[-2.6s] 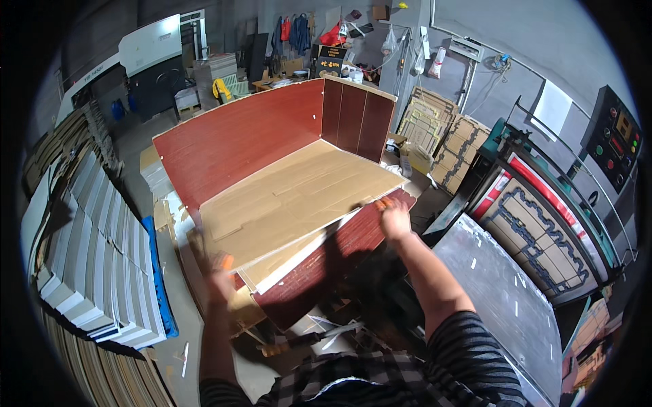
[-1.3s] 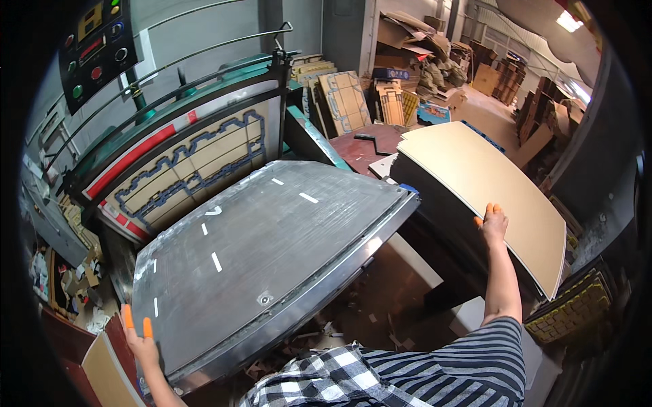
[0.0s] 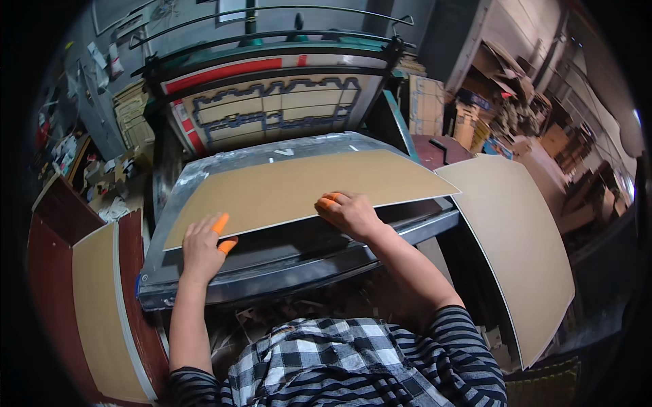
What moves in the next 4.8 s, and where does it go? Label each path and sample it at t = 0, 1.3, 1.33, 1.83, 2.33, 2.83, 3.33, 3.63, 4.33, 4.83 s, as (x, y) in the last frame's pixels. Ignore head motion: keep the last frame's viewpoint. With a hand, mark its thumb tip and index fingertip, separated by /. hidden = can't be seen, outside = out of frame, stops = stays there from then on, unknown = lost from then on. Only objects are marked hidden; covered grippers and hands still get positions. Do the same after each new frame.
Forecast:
tan cardboard sheet: (306, 191) (293, 184) (295, 184) (286, 181) (289, 185) (292, 185) (286, 184) (289, 185) hidden hidden
left hand: (232, 243)/(223, 219) (221, 225)/(225, 211) (223, 222)/(226, 209) (232, 230)/(230, 215) (266, 219)/(258, 200) (271, 228)/(262, 210) (285, 227)/(268, 207) (290, 228)/(271, 207) (249, 69)/(240, 62) (347, 230)/(346, 217)
right hand: (323, 212)/(322, 202) (380, 212)/(375, 183) (374, 209)/(366, 184) (357, 202)/(351, 190) (335, 200)/(337, 193) (337, 203)/(339, 195) (284, 25)/outside outside (450, 191)/(450, 171) (417, 233)/(421, 222)

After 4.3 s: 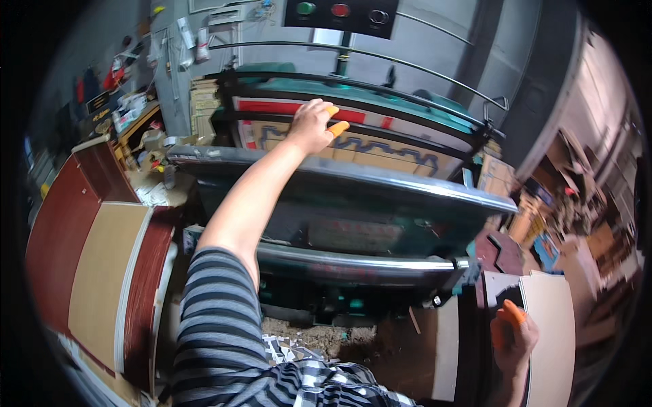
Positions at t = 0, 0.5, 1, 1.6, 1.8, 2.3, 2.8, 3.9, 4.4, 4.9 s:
tan cardboard sheet: hidden hidden hidden (349, 247) (342, 264) (317, 310) (151, 231) (102, 274) stops
tan cardboard sheet: (550, 336) (550, 336) (550, 336) (550, 336) (550, 336) (550, 336) (550, 336) (550, 336) (552, 372) (546, 361)
left hand: (342, 124)/(335, 112) (384, 326)/(389, 314) (382, 276)/(385, 257) (289, 282)/(272, 257) (281, 322)/(270, 289) (207, 327)/(209, 309) (44, 251)/(49, 235) (127, 354)/(115, 334) (142, 235)/(136, 221) (177, 250)/(177, 230)
right hand: (497, 325)/(506, 307) (448, 340)/(456, 331) (434, 334)/(440, 325) (439, 342)/(447, 334) (403, 310)/(417, 293) (427, 371)/(423, 361) (303, 299)/(283, 280) (337, 349)/(335, 332) (518, 394)/(544, 387) (517, 405)/(525, 404)

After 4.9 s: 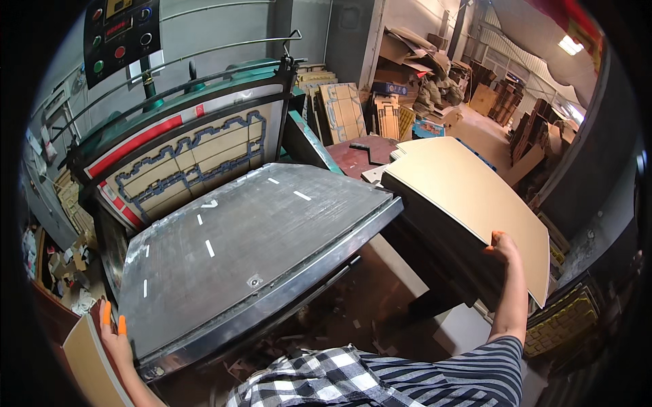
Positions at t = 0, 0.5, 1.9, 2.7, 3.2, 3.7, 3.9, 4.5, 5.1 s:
tan cardboard sheet: (477, 201) (478, 148) (211, 233) (206, 231) (214, 228) (198, 231) (197, 233) (196, 222) hidden
left hand: (118, 319)/(106, 302) (118, 320)/(108, 305) (203, 286)/(197, 271) (206, 286)/(194, 269) (248, 284)/(234, 266) (251, 284)/(234, 267) (263, 278)/(243, 258) (250, 250)/(234, 242) (229, 175)/(226, 159)
right hand: (488, 252)/(495, 246) (511, 155)/(513, 154) (418, 180)/(426, 166) (281, 230)/(286, 219) (276, 229)/(284, 219) (164, 79)/(158, 43) (179, 45)/(168, 26) (189, 52)/(184, 20) (454, 211)/(470, 193)

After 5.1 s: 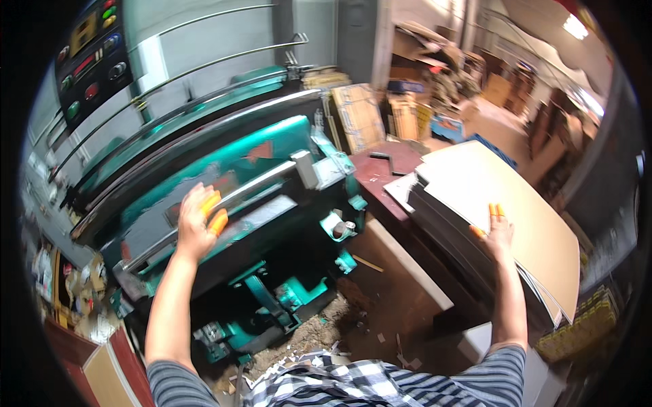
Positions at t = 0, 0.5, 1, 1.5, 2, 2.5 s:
tan cardboard sheet: hidden hidden hidden (231, 288) (240, 340) hidden
left hand: (223, 214)/(218, 196) (251, 330)/(245, 315) (211, 346)/(199, 335) (201, 355)/(176, 340) outside/(188, 397) unknown
right hand: (476, 227)/(493, 205) (470, 216)/(484, 207) (360, 148)/(367, 125) (322, 288)/(317, 263) (393, 290)/(385, 288) (206, 349)/(175, 349)

